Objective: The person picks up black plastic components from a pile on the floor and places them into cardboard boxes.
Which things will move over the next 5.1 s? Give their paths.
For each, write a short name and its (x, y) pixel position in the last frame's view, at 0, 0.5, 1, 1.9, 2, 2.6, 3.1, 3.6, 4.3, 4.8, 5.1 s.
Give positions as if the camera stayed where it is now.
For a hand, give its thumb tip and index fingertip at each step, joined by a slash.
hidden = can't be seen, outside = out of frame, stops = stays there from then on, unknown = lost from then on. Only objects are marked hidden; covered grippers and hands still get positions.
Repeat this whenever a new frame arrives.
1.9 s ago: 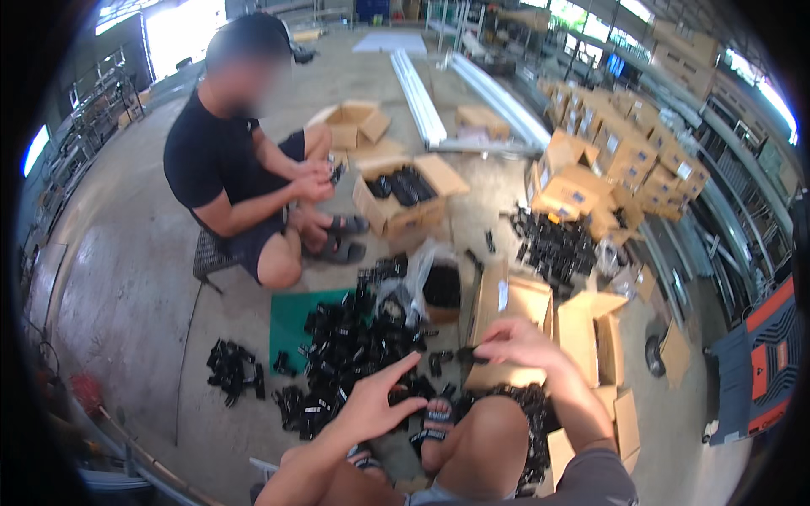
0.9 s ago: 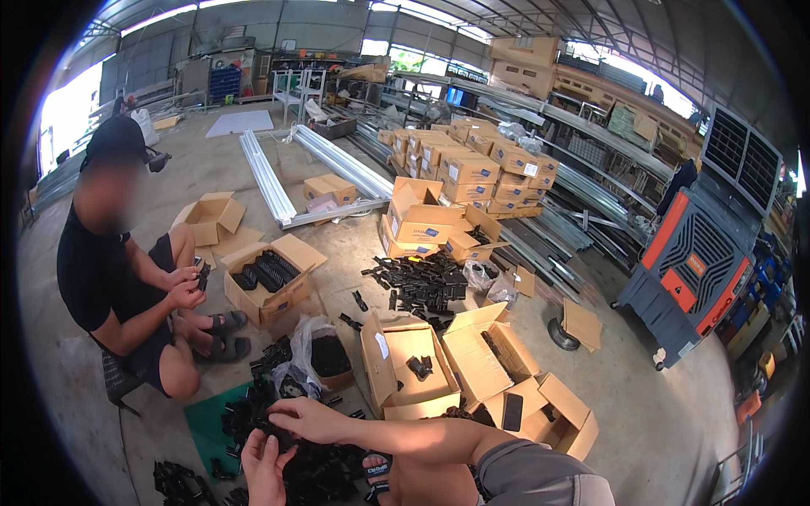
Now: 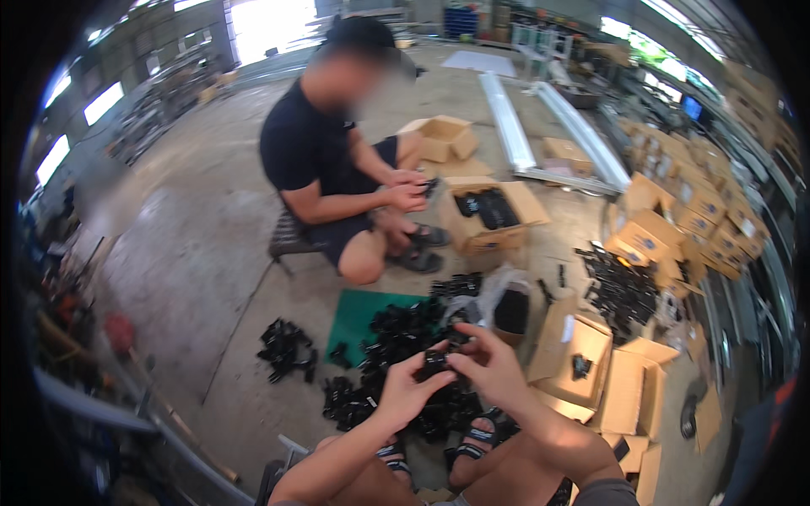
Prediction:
black pipe joint clamp: (442, 355) (445, 356) (444, 366) (444, 366) (444, 365) (442, 367) (433, 387) (434, 390) (398, 362) (402, 359) (408, 359)
left hand: (449, 375)/(445, 345) (448, 381)/(442, 344) (451, 390)/(441, 341) (452, 391)/(441, 344) (451, 392)/(442, 344) (451, 391)/(441, 343) (439, 402)/(446, 361) (436, 408)/(443, 368) (403, 384)/(396, 348) (409, 379)/(400, 343) (418, 377)/(416, 337)
right hand: (453, 358)/(456, 332) (450, 355)/(452, 333) (449, 359)/(451, 339) (449, 361)/(449, 345) (448, 361)/(448, 344) (446, 366)/(447, 342) (445, 371)/(438, 360) (438, 374)/(432, 371) (504, 314)/(509, 313) (513, 312)/(515, 311) (494, 310)/(491, 305)

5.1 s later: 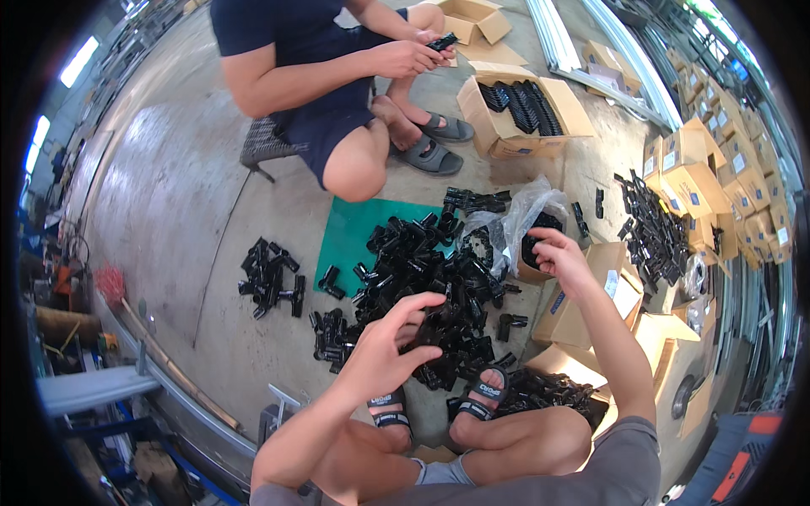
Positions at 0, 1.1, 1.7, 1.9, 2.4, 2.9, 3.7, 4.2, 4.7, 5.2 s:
black pipe joint clamp: (424, 331) (429, 356) (435, 358) (433, 358) (435, 361) (433, 360) (435, 364) (431, 360) (435, 361) (444, 358)
left hand: (436, 356)/(439, 300) (430, 377)/(421, 332) (434, 372)/(425, 334) (434, 373)/(424, 334) (431, 374)/(424, 337) (431, 375)/(422, 338) (434, 378)/(427, 344) (430, 374)/(422, 339) (437, 373)/(426, 342) (443, 387)/(421, 353)
right hand: (537, 248)/(534, 238) (449, 371)/(441, 364) (439, 360)/(434, 355) (444, 361)/(441, 356) (444, 364)/(444, 364) (442, 363)/(442, 361) (446, 367)/(446, 363) (443, 364)/(444, 362) (446, 364)/(448, 357) (469, 357)/(459, 312)

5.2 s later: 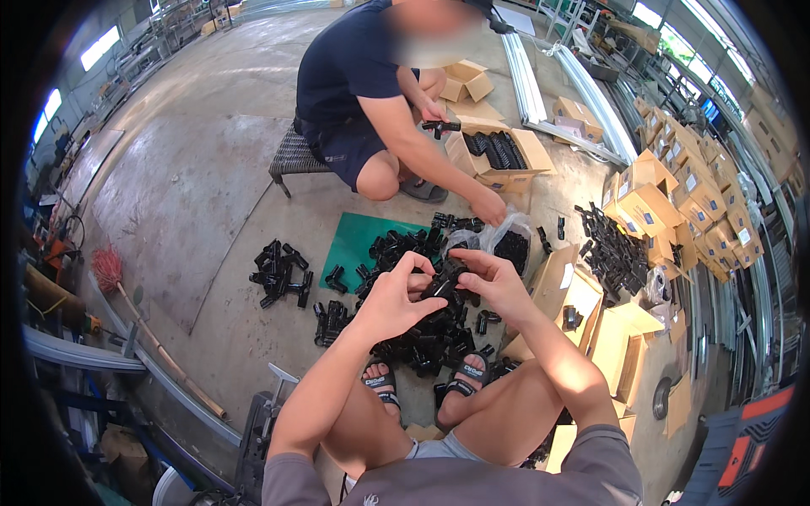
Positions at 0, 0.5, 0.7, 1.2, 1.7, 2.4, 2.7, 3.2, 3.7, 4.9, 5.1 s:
black pipe joint clamp: (442, 280) (449, 279) (450, 277) (458, 280) (453, 278) (434, 265) (388, 243) (381, 243) (395, 237) (429, 243) (432, 245)
left hand: (441, 302)/(426, 274) (446, 301)/(436, 277) (447, 298)/(436, 273) (447, 307)/(439, 279) (450, 304)/(438, 280) (428, 283)/(418, 265) (384, 253)/(380, 243) (377, 252)/(371, 244) (391, 247)/(384, 237) (423, 266)/(408, 244) (426, 267)/(412, 244)
right hand: (459, 276)/(451, 251) (470, 277)/(463, 253) (471, 278)/(463, 252) (475, 283)/(469, 253) (467, 280)/(461, 255) (482, 225)/(469, 219) (476, 247)/(476, 248) (460, 261)/(461, 261) (436, 228)/(431, 224) (451, 258)/(449, 242) (453, 259)/(452, 245)

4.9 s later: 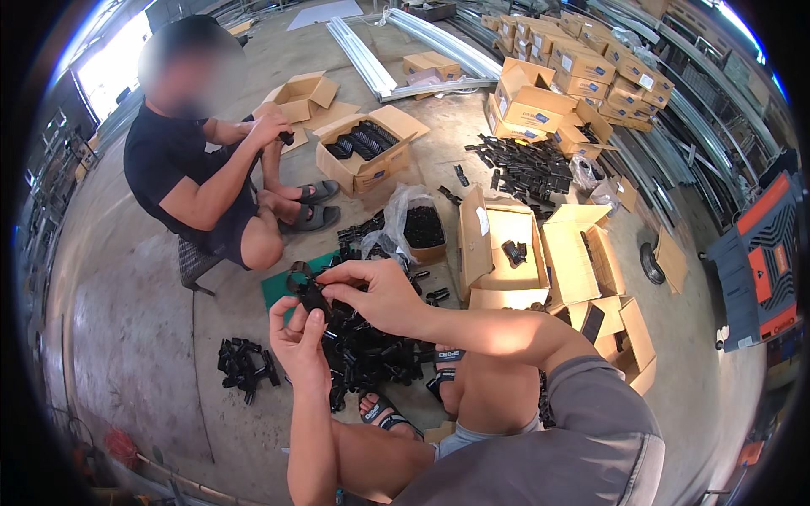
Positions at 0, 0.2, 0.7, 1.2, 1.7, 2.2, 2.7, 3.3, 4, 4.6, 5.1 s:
black pipe joint clamp: (308, 290) (311, 290) (322, 286) (323, 287) (326, 286) (324, 287) (328, 286) (320, 301) hidden hidden hidden
black pipe joint clamp: hidden hidden hidden hidden hidden hidden hidden hidden hidden (520, 257) (496, 274)
left hand: (316, 311)/(294, 299) (318, 311)/(297, 298) (336, 311)/(312, 297) (336, 312)/(312, 300) (339, 313)/(316, 299) (336, 313)/(315, 299) (338, 313)/(319, 298) (302, 322)/(315, 295) (394, 358)/(389, 322) (381, 351)/(379, 322) (398, 349)/(393, 313)
right hand: (331, 293)/(323, 278) (333, 292)/(327, 279) (346, 290)/(342, 277) (344, 290)/(344, 282) (347, 289)/(352, 287) (345, 293)/(346, 282) (347, 284)/(356, 287) (355, 273)/(358, 271) (502, 317)/(513, 319) (514, 274)/(519, 270) (501, 274)/(501, 274)

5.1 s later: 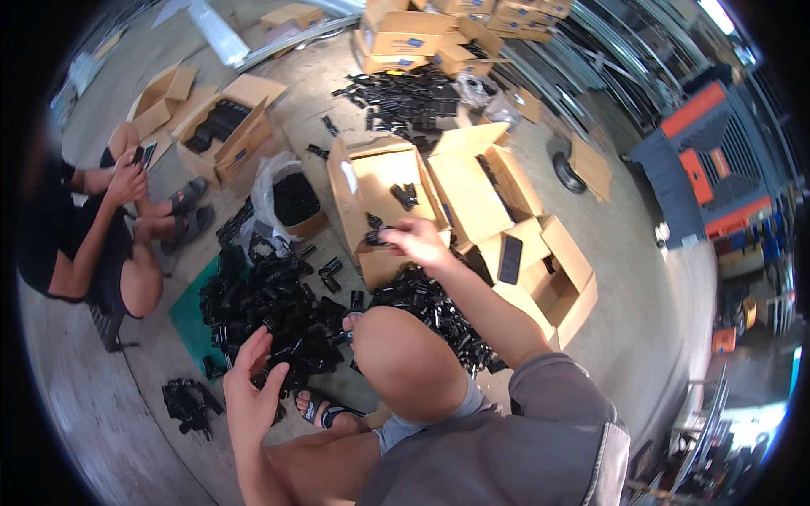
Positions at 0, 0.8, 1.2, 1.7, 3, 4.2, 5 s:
black pipe joint clamp: (377, 234) (264, 426) (242, 371) (232, 326) (231, 344) (214, 353) (219, 351)
left hand: (283, 367)/(264, 328) (307, 436)/(243, 398) (245, 410)/(221, 360) (245, 354)/(233, 315) (251, 364)/(200, 322) (212, 361)/(200, 336) (224, 360)/(204, 337)
right hand: (382, 234)/(385, 231) (287, 455)/(262, 414) (241, 334)/(224, 335) (216, 321)/(223, 314) (233, 339)/(214, 316) (317, 194)/(318, 192) (312, 202)/(315, 202)

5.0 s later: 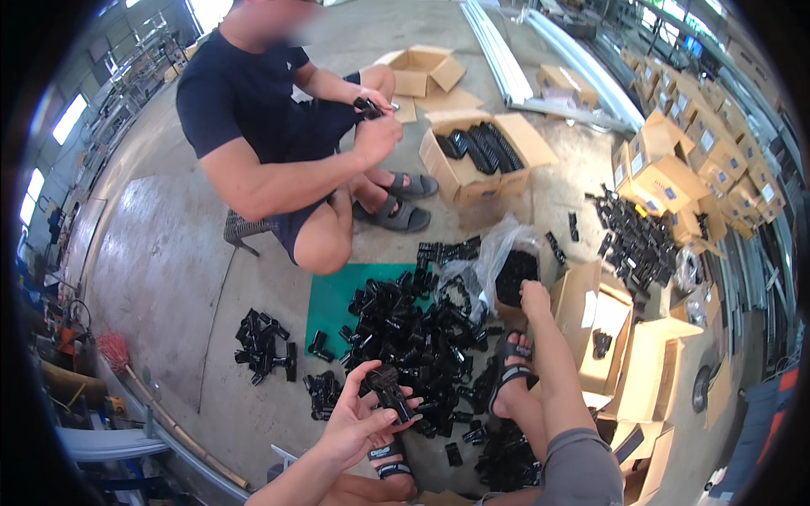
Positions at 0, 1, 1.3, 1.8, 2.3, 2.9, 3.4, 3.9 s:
black pipe joint clamp: (390, 393) (421, 444) (421, 463) (433, 504) (426, 486) (348, 399) (356, 399) (371, 407)
left hand: (396, 411)/(377, 363) (420, 458)/(406, 402) (428, 480)/(411, 429) outside/(432, 475) (439, 497)/(415, 468) (356, 426)/(325, 405) (359, 424)/(336, 404) (379, 435)/(351, 417)
right hand: (522, 290)/(524, 290) (423, 443)/(419, 443) (426, 474)/(419, 470) outside (437, 497)/(431, 494) (358, 387)/(348, 364) (372, 388)/(363, 357) (388, 403)/(378, 369)

